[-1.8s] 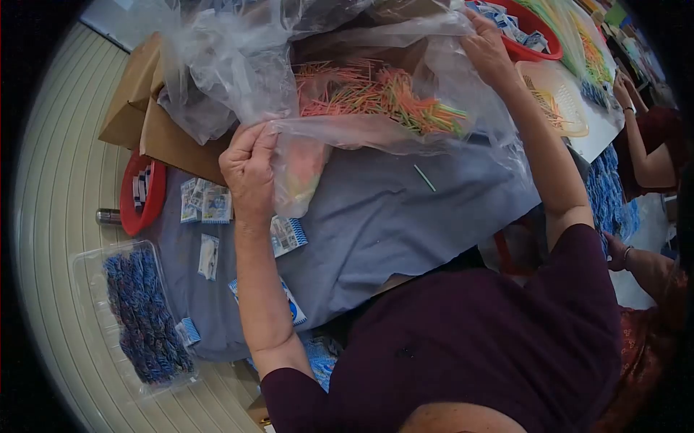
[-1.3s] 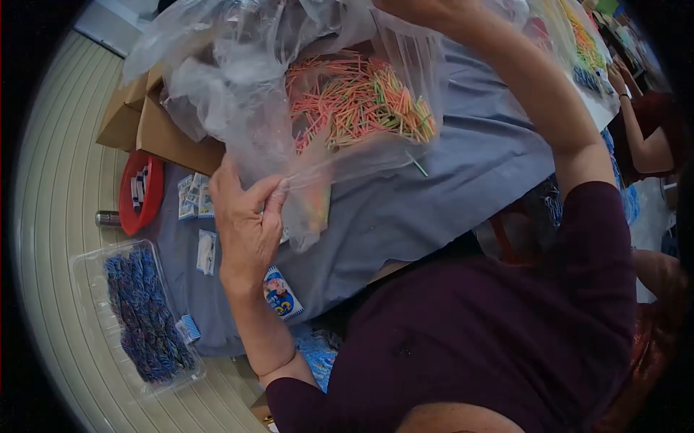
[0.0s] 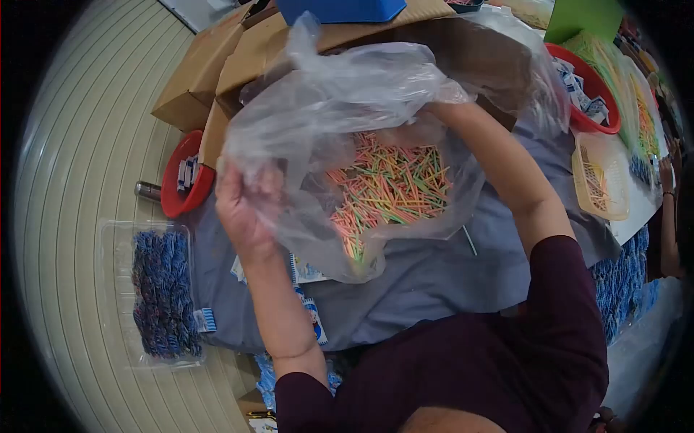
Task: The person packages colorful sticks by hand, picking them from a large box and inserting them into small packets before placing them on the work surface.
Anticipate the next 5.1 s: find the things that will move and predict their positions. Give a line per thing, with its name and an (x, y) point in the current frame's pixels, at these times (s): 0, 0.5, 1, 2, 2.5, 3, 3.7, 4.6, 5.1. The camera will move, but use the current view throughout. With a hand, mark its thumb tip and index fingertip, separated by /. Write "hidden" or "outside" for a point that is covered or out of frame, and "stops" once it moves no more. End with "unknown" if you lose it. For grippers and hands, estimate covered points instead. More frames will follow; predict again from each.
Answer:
large clear plastic bag of colorful sticks: (363, 162) (370, 158) (374, 153) (361, 156) (371, 172) (395, 162) (389, 170) (393, 178) (390, 180)
left hand: (222, 160)/(239, 146) (365, 171)/(292, 117) (234, 160)/(242, 131) (262, 144)/(267, 127) (312, 145)/(316, 127) (323, 152)/(310, 115) (308, 178)/(305, 157) (446, 303)/(455, 267) (450, 307)/(457, 266)
right hand: (382, 91)/(364, 74) (370, 106)/(357, 99) (484, 80)/(477, 50) (441, 56)/(430, 26) (362, 164)/(346, 147) (374, 129)/(371, 125) (417, 98)/(415, 93) (425, 116)/(426, 94) (438, 121)/(439, 118)

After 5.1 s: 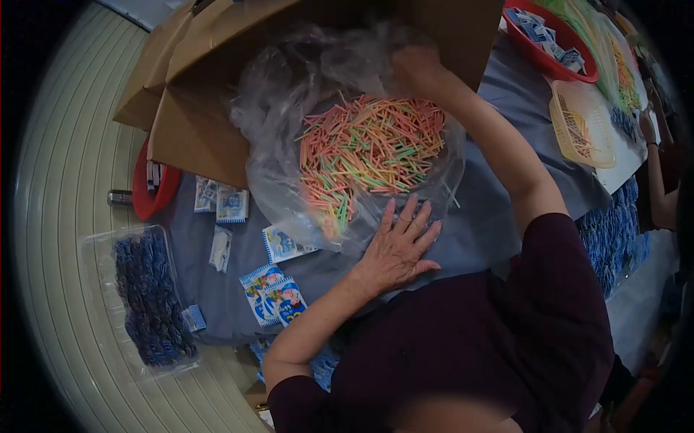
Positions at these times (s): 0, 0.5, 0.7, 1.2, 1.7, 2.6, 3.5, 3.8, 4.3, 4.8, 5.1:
left hand: (437, 269)/(438, 224) (459, 266)/(461, 225) (457, 266)/(459, 225) (457, 260)/(458, 220) (463, 260)/(463, 220) (343, 238)/(327, 210) (320, 258)/(316, 254) (334, 259)/(329, 255) (323, 272)/(323, 269) (283, 218)/(281, 216) (335, 270)/(333, 261)
right hand: (402, 76)/(402, 73) (423, 87)/(410, 59) (390, 73)/(393, 57) (384, 65)/(379, 58) (367, 106)/(345, 91) (423, 157)/(392, 141) (335, 207)/(329, 200) (355, 219)/(339, 214) (423, 249)/(414, 252) (419, 194)/(415, 195) (428, 251)/(423, 251)

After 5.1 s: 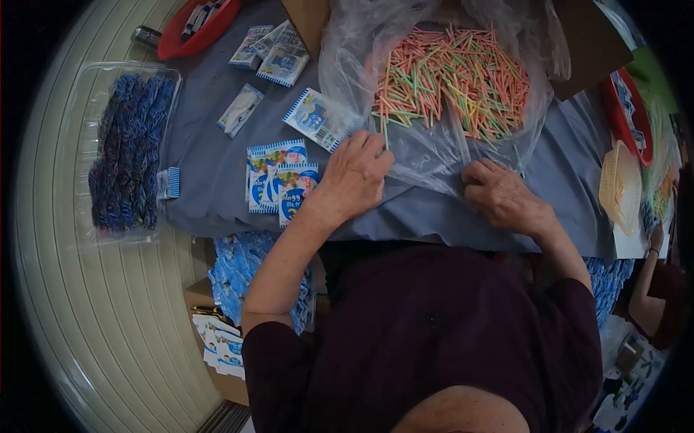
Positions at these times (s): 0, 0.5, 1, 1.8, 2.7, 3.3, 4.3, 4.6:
large clear plastic bag of colorful sticks: (442, 84) (439, 70) stops
stack of empty blue-and-white packets: (322, 120) (322, 120) (322, 120) (322, 120) (322, 120) (326, 120) (320, 125) (268, 89)
left hand: (374, 178)/(379, 167) (374, 162)/(384, 134) (239, 120)/(239, 118) (307, 124)/(311, 118) (304, 200)/(299, 183) (310, 132)/(317, 114) (316, 138)/(313, 105) (268, 115)/(250, 99)
right hand: (480, 204)/(476, 202) (467, 205)/(464, 191) (460, 198)/(457, 182) (410, 94)/(431, 89) (426, 57)/(424, 46) (423, 65)/(410, 43) (378, 154)/(350, 113) (379, 152)/(358, 122)

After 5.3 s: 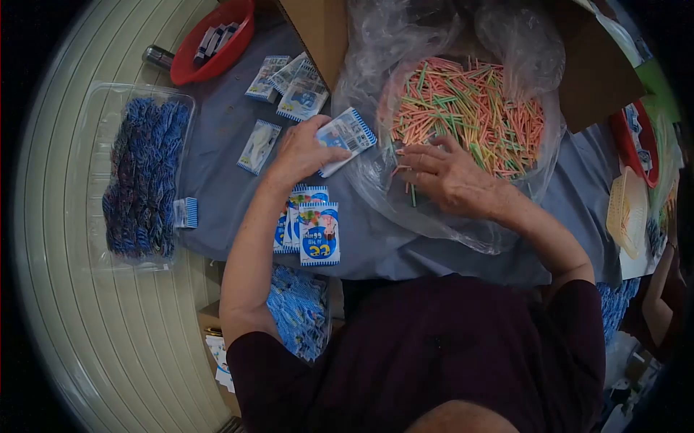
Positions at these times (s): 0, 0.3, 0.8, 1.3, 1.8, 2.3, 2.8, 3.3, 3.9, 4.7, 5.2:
single blue-and-white packet: hidden hidden hidden hidden hidden (353, 140) (349, 148) (409, 140) (443, 115) (340, 198) (296, 236)
small bunch of colorful sticks: hidden hidden hidden hidden (462, 75) (462, 82) (474, 78) (477, 112) hidden hidden hidden
left hand: (344, 157)/(329, 134) (355, 167)/(334, 124) (367, 175)/(354, 144) (368, 166)/(356, 147) (359, 165)/(354, 156) (351, 166)/(349, 161) (343, 169)/(343, 160) (416, 168)/(411, 159) (447, 143)/(445, 127) (326, 205)/(311, 176) (358, 177)/(357, 164)
right hand: (426, 193)/(407, 180) (461, 109)/(455, 96) (440, 81)/(442, 59) (451, 83)/(444, 65) (441, 72)/(433, 66) (436, 85)/(431, 86) (449, 76)/(432, 76) (458, 85)/(402, 114) (465, 108)/(426, 69) (461, 86)/(465, 67) (407, 66)/(409, 55)

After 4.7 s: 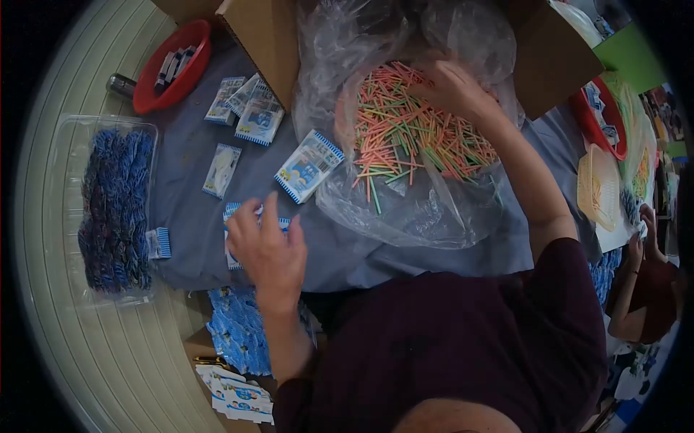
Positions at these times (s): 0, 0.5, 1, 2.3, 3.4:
single blue-and-white packet: (304, 214) (267, 255) stops
left hand: (290, 222)/(272, 195) (319, 191)/(317, 178) (310, 180)/(308, 172) (302, 191)/(300, 181) (300, 184)/(298, 177)
right hand: (414, 88)/(417, 70) (359, 75)/(360, 64) (405, 115)/(386, 82) (395, 98)/(386, 86) (381, 77)/(369, 88)

